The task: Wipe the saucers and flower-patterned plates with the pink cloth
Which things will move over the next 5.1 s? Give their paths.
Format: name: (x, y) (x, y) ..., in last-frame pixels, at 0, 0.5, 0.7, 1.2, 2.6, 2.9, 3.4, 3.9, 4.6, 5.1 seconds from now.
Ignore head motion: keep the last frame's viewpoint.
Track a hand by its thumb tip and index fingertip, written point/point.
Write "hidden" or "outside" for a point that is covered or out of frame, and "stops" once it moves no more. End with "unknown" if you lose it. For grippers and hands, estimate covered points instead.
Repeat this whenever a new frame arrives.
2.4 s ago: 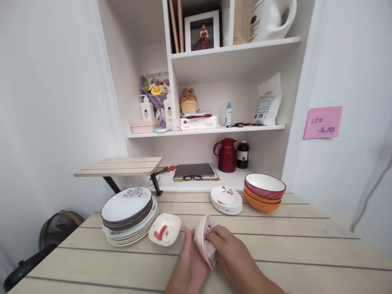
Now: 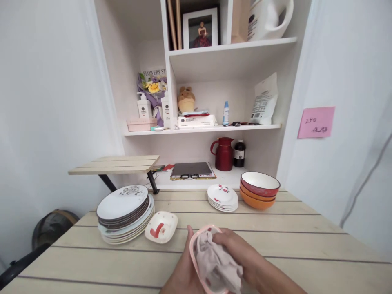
pink square saucer with cartoon print: (205, 259) (219, 233) (208, 238) (212, 246) (214, 247) (213, 245) (216, 248) (217, 253) (214, 243) (214, 233)
pink cloth: (217, 263) (217, 233) (211, 243) (210, 244) (208, 248) (206, 245) (215, 247) (213, 246) (212, 245) (218, 251)
left hand: (196, 228)/(222, 240) (200, 236)/(191, 223) (212, 246)/(204, 228) (203, 253)/(201, 232) (208, 237)/(208, 256) (200, 234)/(208, 234) (213, 255)/(227, 249) (217, 252)/(219, 250) (207, 246)/(209, 250) (205, 234)/(214, 240)
right hand: (212, 245)/(209, 243) (219, 220)/(216, 216) (215, 221)/(207, 222) (217, 221)/(203, 223) (215, 231)/(207, 216) (214, 228)/(206, 216) (215, 220)/(204, 231) (216, 223)/(202, 232) (218, 223)/(208, 221) (222, 219)/(213, 214)

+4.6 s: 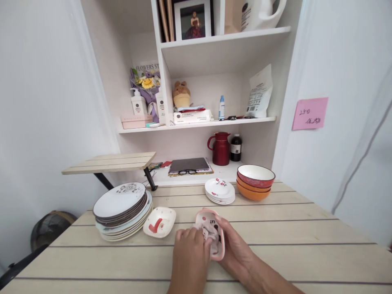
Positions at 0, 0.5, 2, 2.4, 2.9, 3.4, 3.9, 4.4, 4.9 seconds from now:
pink square saucer with cartoon print: (211, 234) (211, 225) (207, 229) (191, 220) (190, 223) (212, 240) (208, 243) (207, 232) (202, 231)
pink cloth: (209, 237) (214, 242) (225, 276) (225, 276) (225, 246) (219, 222) (209, 226) (200, 234) (220, 217)
left hand: (204, 238)/(207, 241) (202, 226)/(211, 231) (212, 250)/(221, 227) (191, 221)/(191, 208) (187, 220)/(186, 209) (218, 244)/(225, 239) (215, 240)/(218, 234) (209, 241)/(212, 230) (193, 227)/(196, 210)
right hand: (214, 215)/(205, 214) (219, 211)/(209, 207) (216, 206)/(199, 215) (214, 234)/(204, 207) (227, 243)/(216, 244) (220, 215)/(212, 209) (212, 229)/(199, 224) (204, 240)/(193, 239) (215, 209)/(209, 206)

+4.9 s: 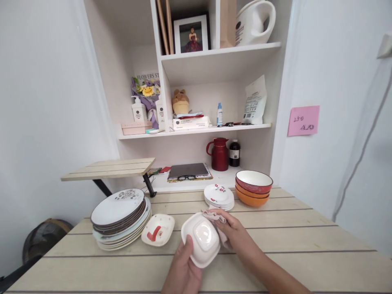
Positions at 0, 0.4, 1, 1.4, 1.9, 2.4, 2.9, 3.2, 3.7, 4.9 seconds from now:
pink square saucer with cartoon print: (201, 239) (190, 230) (202, 244) (200, 240) (215, 254) (206, 244) (184, 227) (187, 230) (212, 238) (210, 243)
pink cloth: (219, 225) (214, 231) (195, 242) (213, 224) (217, 221) (219, 222) (189, 261) (211, 243) (215, 280) (207, 236)
left hand: (192, 235)/(195, 218) (177, 229)/(179, 214) (197, 236)/(207, 229) (191, 233)/(195, 219) (209, 244)/(217, 233) (195, 235)/(201, 222) (178, 226)/(189, 221) (187, 229)/(194, 221) (220, 262)/(227, 238) (200, 258)/(213, 245)
right hand: (214, 216)/(208, 213) (211, 227)/(205, 219) (200, 258)/(188, 256) (222, 229)/(205, 221) (228, 229)/(210, 225) (217, 220)/(208, 213) (202, 272)/(186, 257) (211, 225)/(210, 226) (220, 212)/(209, 208) (214, 235)/(205, 221)

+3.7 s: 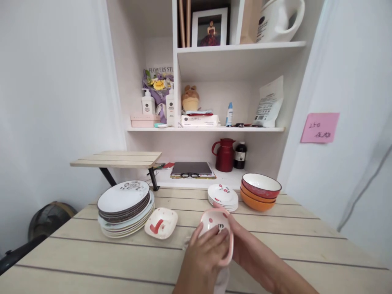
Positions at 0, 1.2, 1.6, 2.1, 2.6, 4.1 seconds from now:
pink square saucer with cartoon print: (217, 235) (214, 240) (219, 239) (210, 230) (223, 244) (214, 242)
pink cloth: (219, 276) (211, 233) (218, 239) (215, 245) (221, 249) (210, 240)
left hand: (224, 259)/(234, 236) (203, 253)/(217, 241) (233, 292)/(229, 249) (214, 244)/(219, 237) (222, 254)/(229, 253) (201, 242)/(208, 231)
right hand: (227, 210)/(214, 205) (219, 232)/(210, 217) (225, 215)/(211, 221) (226, 219)/(208, 221) (223, 214)/(211, 226) (217, 222)/(210, 217)

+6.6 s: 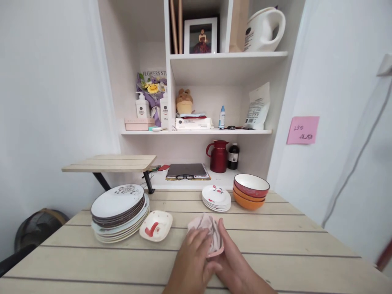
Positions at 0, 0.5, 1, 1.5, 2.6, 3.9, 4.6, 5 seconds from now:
pink square saucer with cartoon print: (207, 236) (203, 239) (206, 237) (208, 242) (209, 249) (205, 248) (209, 253) (203, 249)
pink cloth: (207, 231) (204, 234) (207, 236) (211, 243) (213, 248) (212, 252) (207, 247) (208, 256)
left hand: (216, 262)/(216, 241) (218, 261)/(209, 229) (224, 290)/(221, 281) (208, 261)/(218, 242) (207, 258)/(218, 249) (210, 256)/(224, 257) (194, 247)/(201, 236) (204, 248)/(210, 252)
right hand: (218, 219)/(199, 225) (215, 222)/(201, 219) (216, 216)/(198, 225) (217, 218)/(198, 225) (218, 225)/(201, 224) (217, 223)/(200, 223) (213, 229)/(204, 222) (211, 233)/(204, 221)

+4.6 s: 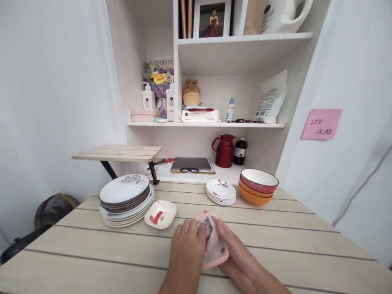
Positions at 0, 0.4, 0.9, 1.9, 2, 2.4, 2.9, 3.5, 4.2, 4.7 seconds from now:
pink square saucer with cartoon print: (212, 243) (206, 239) (206, 240) (226, 243) (227, 244) (223, 241) (226, 223) (228, 231) (232, 244) (222, 235)
pink cloth: (209, 237) (211, 246) (207, 238) (221, 250) (219, 246) (217, 240) (232, 261) (198, 229) (198, 231) (199, 231)
left hand: (197, 236)/(204, 226) (206, 238)/(212, 242) (203, 224)/(206, 222) (229, 258)/(230, 261) (224, 249)/(223, 253) (210, 241)/(219, 241) (241, 260)/(242, 255) (201, 228)/(197, 218) (202, 234)/(200, 218) (202, 231)/(200, 218)
right hand: (217, 220)/(207, 213) (215, 224)/(208, 213) (206, 245)/(200, 216) (220, 223)/(211, 214) (221, 220)/(211, 217) (221, 219)/(211, 217) (234, 207)/(229, 199) (233, 218)/(228, 217) (237, 225)/(253, 241) (232, 233)/(234, 233)

